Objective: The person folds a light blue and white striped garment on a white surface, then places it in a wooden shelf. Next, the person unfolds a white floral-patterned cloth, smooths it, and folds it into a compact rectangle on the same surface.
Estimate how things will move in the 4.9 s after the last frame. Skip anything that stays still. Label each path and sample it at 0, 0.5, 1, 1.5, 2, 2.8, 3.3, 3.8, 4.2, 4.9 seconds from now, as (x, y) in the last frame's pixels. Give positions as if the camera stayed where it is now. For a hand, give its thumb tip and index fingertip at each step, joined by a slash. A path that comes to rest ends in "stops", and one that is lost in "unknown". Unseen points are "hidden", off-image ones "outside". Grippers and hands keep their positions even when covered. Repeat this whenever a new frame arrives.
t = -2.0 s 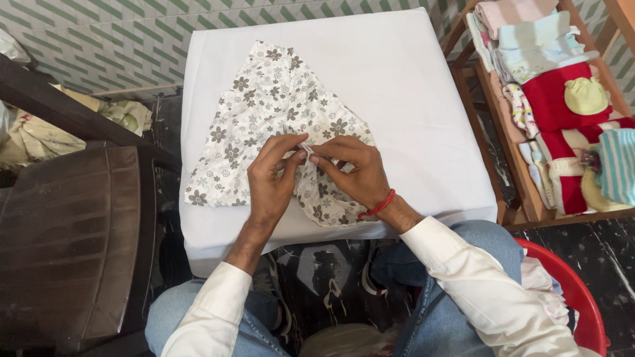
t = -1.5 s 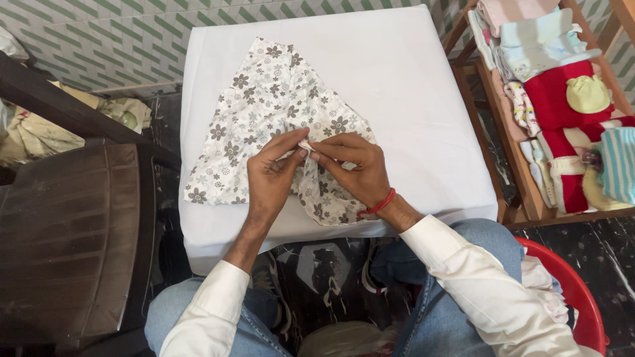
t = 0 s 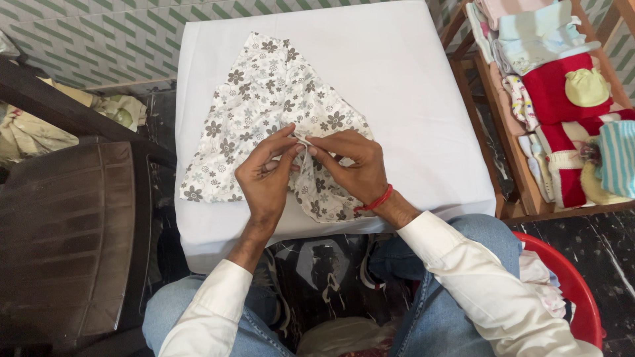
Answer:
white floral-patterned cloth: (278, 128) (278, 128) (278, 127) (278, 127) (278, 127) (277, 128) (278, 127) (282, 130) (297, 130) (297, 59)
left hand: (297, 148)/(296, 137) (298, 148)/(297, 127) (299, 149)/(305, 133) (301, 147)/(303, 132) (301, 150)/(300, 131) (301, 147)/(302, 132) (297, 145)/(301, 136) (259, 117)/(262, 115) (225, 27)/(226, 26) outside
right hand: (313, 152)/(309, 138) (312, 155)/(307, 141) (313, 156)/(308, 144) (313, 155)/(308, 143) (312, 154)/(309, 142) (311, 156)/(307, 145) (308, 156)/(308, 145) (328, 153)/(320, 136) (390, 144)/(381, 111) (483, 41)/(464, 41)

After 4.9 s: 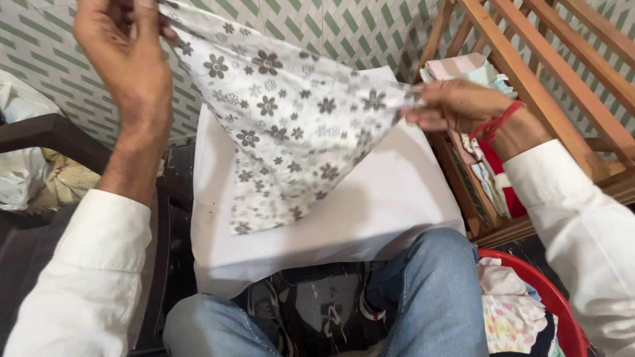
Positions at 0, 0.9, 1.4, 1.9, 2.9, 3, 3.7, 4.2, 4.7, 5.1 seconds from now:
white floral-patterned cloth: (285, 114) (297, 104) (282, 157) (263, 46) (308, 169) stops
left hand: outside (62, 77)/(64, 87) (118, 12)/(122, 22) (94, 39)/(91, 32) (239, 250)/(241, 248) (235, 256)/(242, 252) (306, 231)/(299, 204) (284, 219)/(264, 196) (300, 196)/(292, 170) (290, 191)/(274, 169)
right hand: (415, 94)/(406, 95) (507, 6)/(512, 14) (393, 6)/(396, 19) (424, 3)/(415, 9) (392, 236)/(387, 230) (392, 241)/(390, 234) (304, 229)/(309, 200) (347, 204)/(366, 182) (297, 191)/(303, 166) (339, 172)/(353, 152)

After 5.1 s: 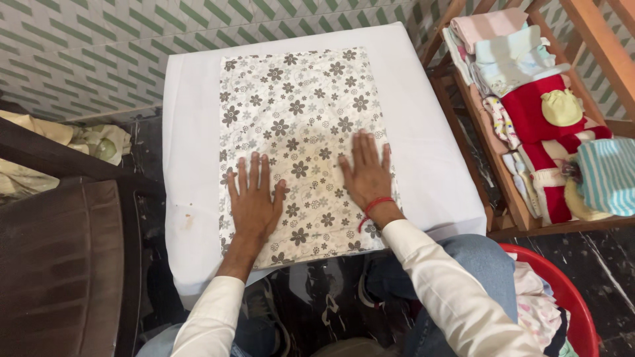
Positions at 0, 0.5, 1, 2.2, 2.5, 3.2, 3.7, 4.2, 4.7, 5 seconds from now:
left hand: (283, 182)/(263, 156) (285, 172)/(270, 144) (283, 172)/(266, 146) (285, 174)/(268, 148) (286, 173)/(269, 148) (285, 175)/(255, 150) (277, 180)/(240, 159) (210, 152)/(214, 150) (240, 178)/(233, 158) (245, 191)/(232, 172)
right hand: (341, 158)/(357, 133) (284, 154)/(290, 125) (333, 122)/(350, 99) (345, 69)/(364, 52) (292, 77)/(311, 58) (210, 115)/(223, 88) (242, 127)/(258, 98) (220, 180)/(215, 148) (211, 270)/(212, 228) (265, 352)/(235, 327)

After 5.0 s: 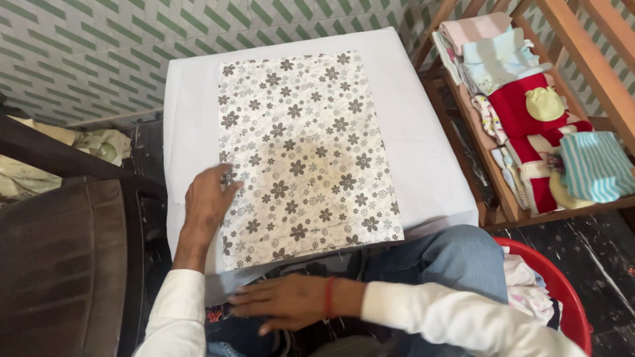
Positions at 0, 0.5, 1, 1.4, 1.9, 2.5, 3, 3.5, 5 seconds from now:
white floral-patterned cloth: (303, 157) (303, 157) (303, 155) (306, 156) (324, 209) (319, 157) (325, 152) (326, 149) (319, 146)
left hand: (241, 185)/(229, 168) (256, 285)/(260, 245) (238, 265)/(246, 250) (234, 261)/(239, 249) (231, 309)/(241, 298) (244, 113)/(242, 103) (249, 101)/(256, 99) (256, 115)/(258, 101) (286, 124)/(257, 104)
right hand: (260, 335)/(231, 313) (394, 251)/(387, 227) (395, 231)/(389, 221) (404, 230)/(399, 221) (423, 281)/(418, 279) (394, 114)/(406, 105) (385, 104)/(381, 99) (374, 116)/(380, 98) (356, 113)/(383, 94)

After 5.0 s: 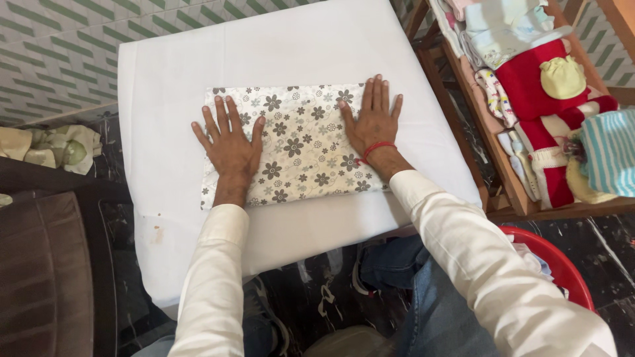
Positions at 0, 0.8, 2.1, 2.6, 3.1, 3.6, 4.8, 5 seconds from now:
white floral-patterned cloth: (296, 144) (296, 144) (296, 144) (296, 144) (296, 144) (296, 144) (298, 169) (284, 154)
left hand: (262, 120)/(228, 98) (266, 110)/(246, 84) (255, 158)/(232, 127) (302, 188)/(297, 155) (261, 187)/(242, 156) (277, 193)/(258, 158) (289, 194)/(300, 176) (241, 177)/(269, 171)
right hand: (342, 103)/(372, 78) (339, 101)/(360, 75) (353, 126)/(380, 101) (298, 193)/(312, 154) (360, 168)/(389, 142) (370, 178)/(408, 172) (336, 156)/(343, 135) (279, 216)/(266, 195)

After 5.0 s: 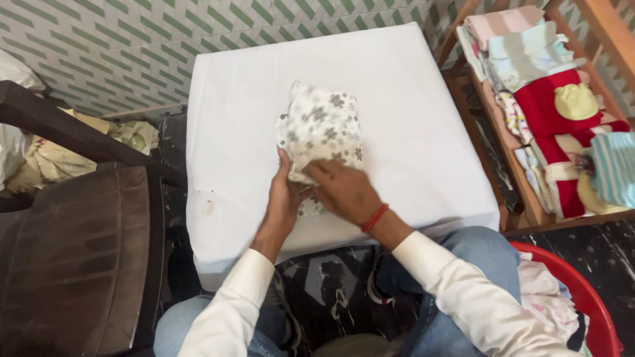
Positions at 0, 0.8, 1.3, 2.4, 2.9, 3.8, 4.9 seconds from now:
white floral-patterned cloth: (320, 141) (314, 153) stops
left hand: (285, 154)/(306, 156) (299, 183)/(289, 155) (291, 173)/(275, 145) (332, 188)/(315, 156) (344, 199)/(338, 164) (341, 194)/(339, 187) (344, 209)/(340, 180)
right hand: (314, 189)/(305, 168) (359, 194)/(344, 179) (359, 200)/(340, 186) (372, 223)/(338, 192) (351, 193)/(367, 177) (353, 199)/(360, 183) (349, 183)/(365, 163)

